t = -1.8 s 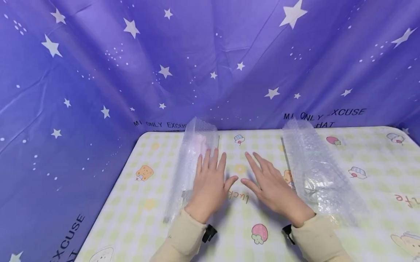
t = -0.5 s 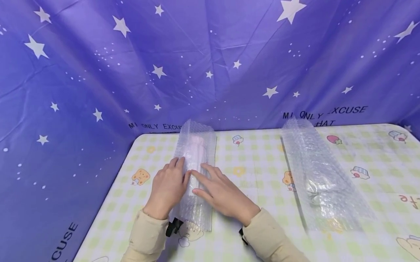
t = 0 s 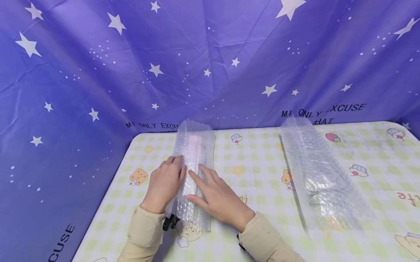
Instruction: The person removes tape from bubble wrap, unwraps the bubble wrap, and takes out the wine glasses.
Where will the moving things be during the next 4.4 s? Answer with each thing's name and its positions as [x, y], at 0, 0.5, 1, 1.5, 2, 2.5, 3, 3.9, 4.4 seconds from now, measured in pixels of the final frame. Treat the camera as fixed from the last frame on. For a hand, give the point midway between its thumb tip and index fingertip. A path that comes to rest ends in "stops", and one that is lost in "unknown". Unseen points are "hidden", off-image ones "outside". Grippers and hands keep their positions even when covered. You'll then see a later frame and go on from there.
left hand: [188, 162] [188, 160] [190, 160] [189, 161] [188, 160] [190, 159] [189, 157] [185, 153] [182, 152]

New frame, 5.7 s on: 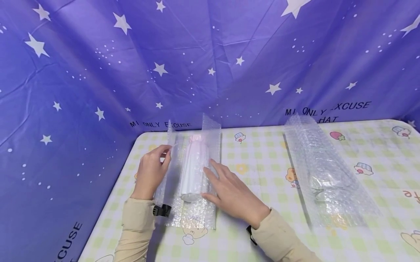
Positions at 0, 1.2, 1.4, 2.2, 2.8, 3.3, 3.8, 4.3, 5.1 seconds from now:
left hand: [175, 150] [162, 154] [160, 157] [152, 160] [148, 164] [137, 169] [127, 162] [148, 147] [178, 144]
right hand: [208, 182] [219, 177] [225, 176] [239, 170] [250, 173] [251, 168] [246, 163] [228, 154] [216, 149]

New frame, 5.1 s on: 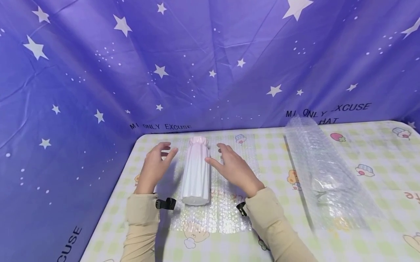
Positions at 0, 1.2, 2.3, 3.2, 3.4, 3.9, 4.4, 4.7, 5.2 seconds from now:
pink and white ribbed vase: [197, 171] [196, 171] [196, 171] [194, 165] [194, 161] [192, 157] [191, 153] [191, 150] [191, 148]
left hand: [179, 146] [196, 153] [196, 154] [191, 147] [190, 145] stops
right hand: [217, 151] [209, 159] [208, 159] [206, 153] [205, 153] stops

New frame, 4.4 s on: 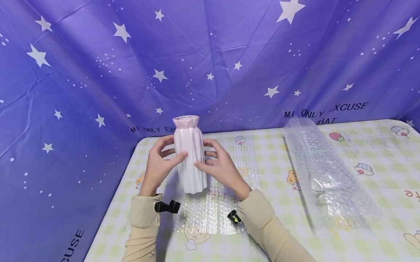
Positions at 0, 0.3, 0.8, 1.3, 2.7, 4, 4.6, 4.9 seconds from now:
left hand: [187, 145] [186, 145] [187, 146] [188, 148] [183, 152] [173, 143] [179, 145] [212, 152]
right hand: [203, 152] [203, 152] [204, 152] [204, 152] [200, 154] [207, 147] [220, 143] [238, 142]

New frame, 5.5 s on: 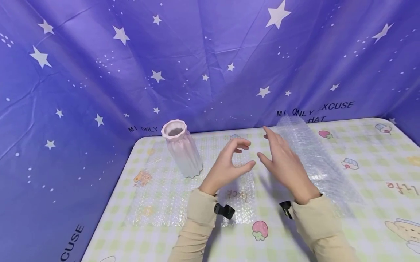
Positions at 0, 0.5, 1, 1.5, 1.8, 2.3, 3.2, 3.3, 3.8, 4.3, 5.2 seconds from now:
clear bubble wrap sheet: [318, 168] [318, 168] [309, 168] [311, 168] [311, 168] [309, 167] stops
left hand: [259, 153] [287, 154] [303, 163] [315, 160] [316, 156] [304, 154] [304, 149] [304, 149] [302, 149] [301, 148] [297, 147]
right hand: [268, 140] [291, 145] [314, 149] [314, 150] [313, 149] [310, 150] [308, 155] stops

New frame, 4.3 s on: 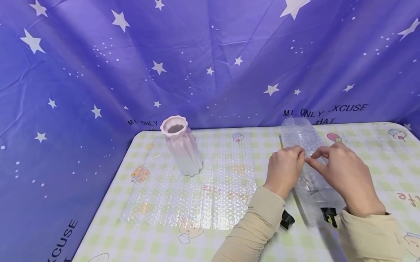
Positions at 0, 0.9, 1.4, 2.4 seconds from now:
left hand: [310, 152] [305, 151] [304, 150] [300, 150]
right hand: [314, 162] [315, 161] [316, 160] [327, 157]

